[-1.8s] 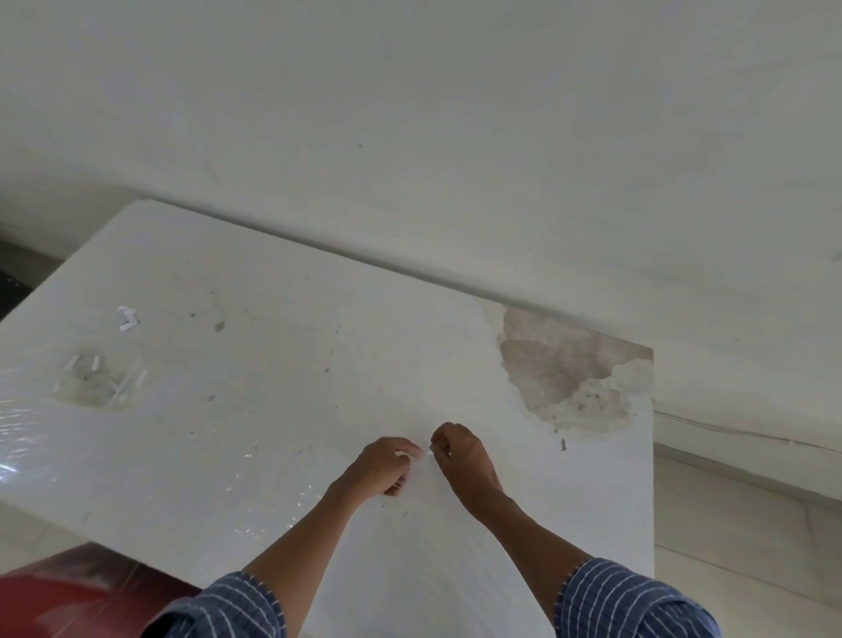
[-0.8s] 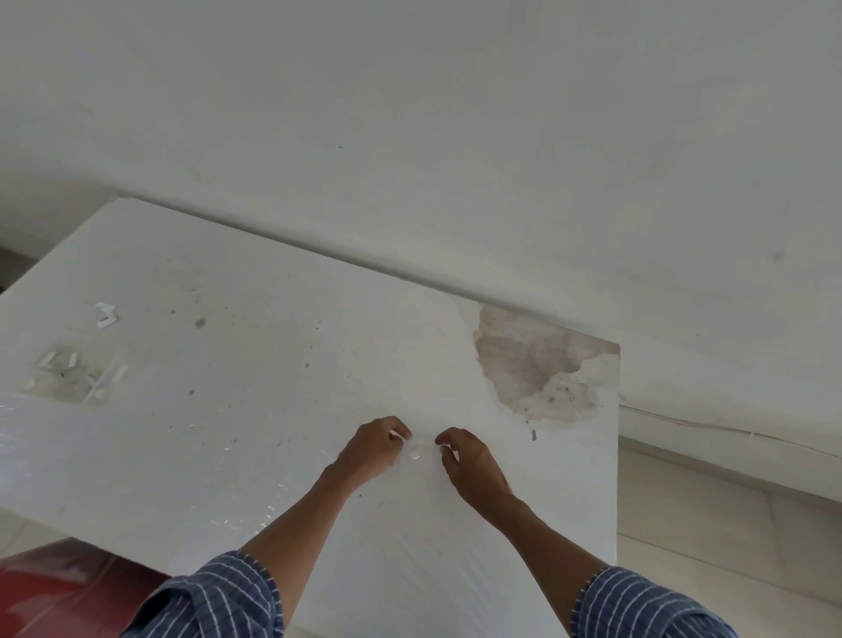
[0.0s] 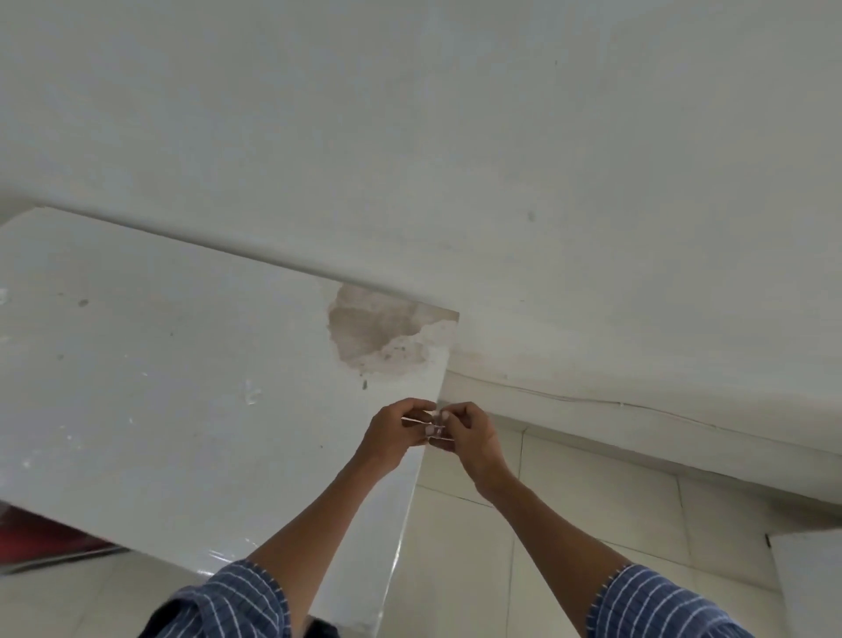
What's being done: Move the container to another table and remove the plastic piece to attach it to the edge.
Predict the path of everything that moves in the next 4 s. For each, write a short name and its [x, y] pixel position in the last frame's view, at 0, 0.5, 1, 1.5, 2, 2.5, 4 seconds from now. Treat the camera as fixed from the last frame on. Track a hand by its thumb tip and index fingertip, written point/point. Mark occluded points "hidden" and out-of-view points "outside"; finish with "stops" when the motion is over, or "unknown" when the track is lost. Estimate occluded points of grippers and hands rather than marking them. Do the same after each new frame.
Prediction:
clear plastic corner guard: [435, 424] [474, 381] [483, 329] [462, 313] [456, 312] stops
left hand: [438, 431]/[436, 411] [468, 372]/[471, 373] [443, 334]/[448, 330] [448, 318]/[448, 303] [447, 302]/[451, 306] [448, 309]/[450, 310] [435, 306]/[446, 298]
right hand: [448, 418]/[443, 420] [482, 381]/[478, 379] [487, 331]/[482, 326] [469, 314]/[464, 310] [465, 315]/[460, 312] [460, 317]/[457, 312] [458, 317]/[463, 304]

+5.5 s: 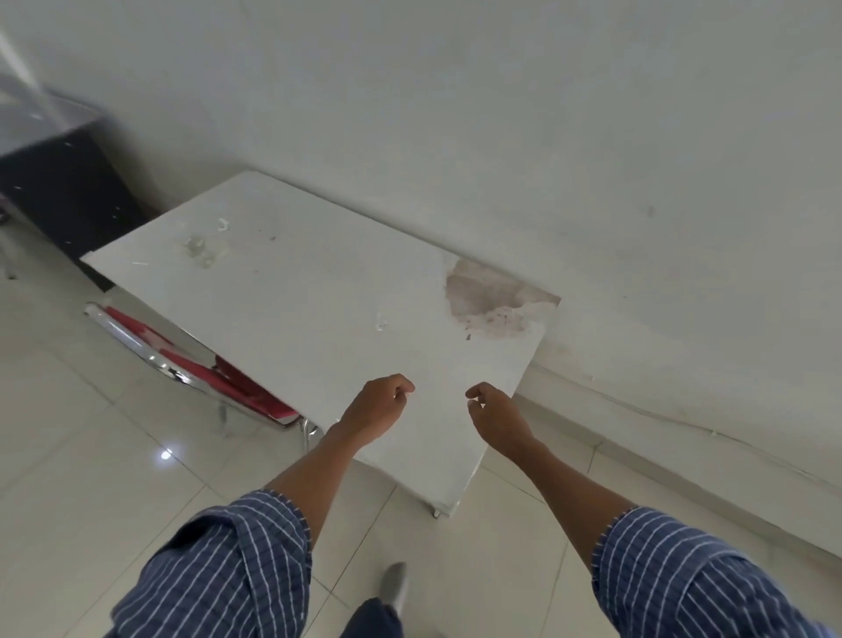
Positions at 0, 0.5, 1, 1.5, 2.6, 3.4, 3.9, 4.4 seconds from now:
white adhesive backing scrap: [380, 321] [380, 321] [380, 321] [380, 321] [250, 262] hidden hidden hidden
left hand: [398, 392]/[412, 391] [312, 345]/[329, 347] [274, 309]/[290, 310] [293, 281]/[304, 284] [222, 238]/[230, 245] [169, 226]/[173, 223] [170, 232]/[182, 232] [177, 222]/[181, 221]
right hand: [474, 402]/[469, 396] [393, 358]/[393, 354] [356, 339]/[361, 331] [370, 323]/[380, 307] [218, 240]/[224, 241] [184, 228]/[184, 227] [216, 211]/[213, 210] [224, 223]/[218, 220]

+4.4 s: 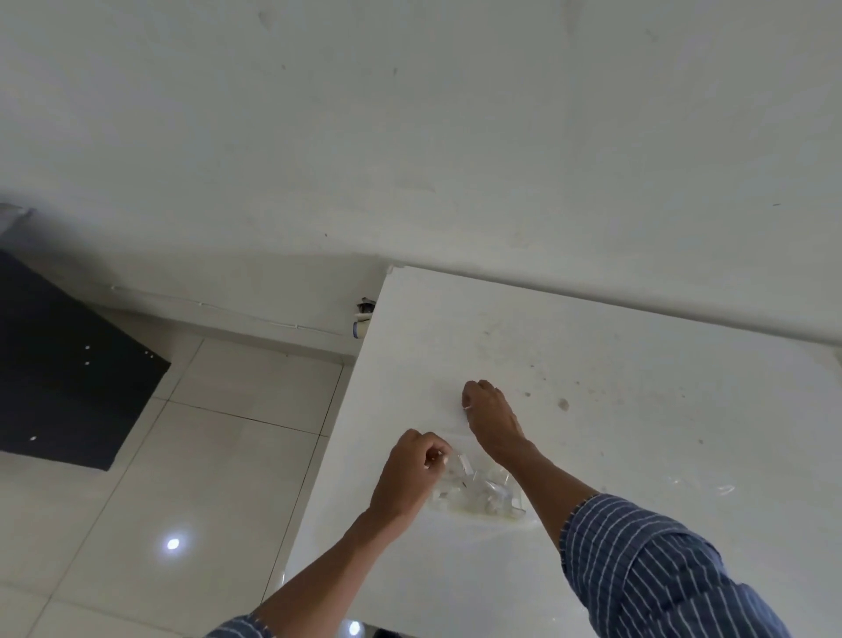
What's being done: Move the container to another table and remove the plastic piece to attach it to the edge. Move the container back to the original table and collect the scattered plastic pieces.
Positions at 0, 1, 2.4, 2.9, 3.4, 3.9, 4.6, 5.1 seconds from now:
clear plastic container: [480, 484] [480, 484] [193, 478] outside outside outside outside outside
left hand: [439, 457]/[449, 455] [405, 441]/[419, 425] [81, 505]/[105, 463] outside outside outside outside outside
right hand: [481, 408]/[468, 407] [463, 419]/[470, 406] [257, 446]/[244, 405] outside outside outside outside outside

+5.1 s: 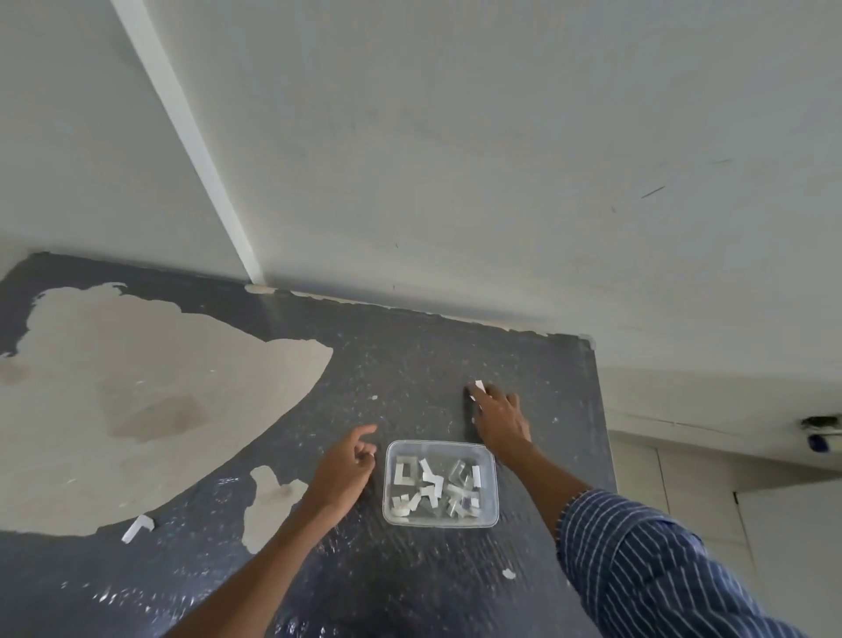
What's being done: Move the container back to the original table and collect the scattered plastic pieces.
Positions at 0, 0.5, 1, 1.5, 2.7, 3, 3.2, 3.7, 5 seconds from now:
white cross-shaped plastic scrap: [479, 389] [483, 394] [438, 489] hidden hidden hidden hidden hidden hidden
white L-shaped plastic scrap: [137, 527] [137, 527] [137, 527] [137, 527] [117, 521] [68, 502] [32, 487] [55, 462] hidden
white bent plastic scrap: outside outside outside outside outside outside outside [5, 458] hidden
left hand: [370, 450]/[374, 425] [362, 454]/[367, 428] [373, 450]/[382, 435] [329, 466]/[343, 451] outside outside outside [1, 465]/[8, 456] [387, 473]/[390, 473]
right hand: [482, 414]/[470, 388] [493, 405]/[484, 405] [450, 484]/[435, 485] [441, 465]/[428, 466] [116, 532]/[101, 531] [67, 500]/[53, 497] [41, 476]/[23, 478] [67, 457]/[45, 456] [506, 487]/[504, 471]

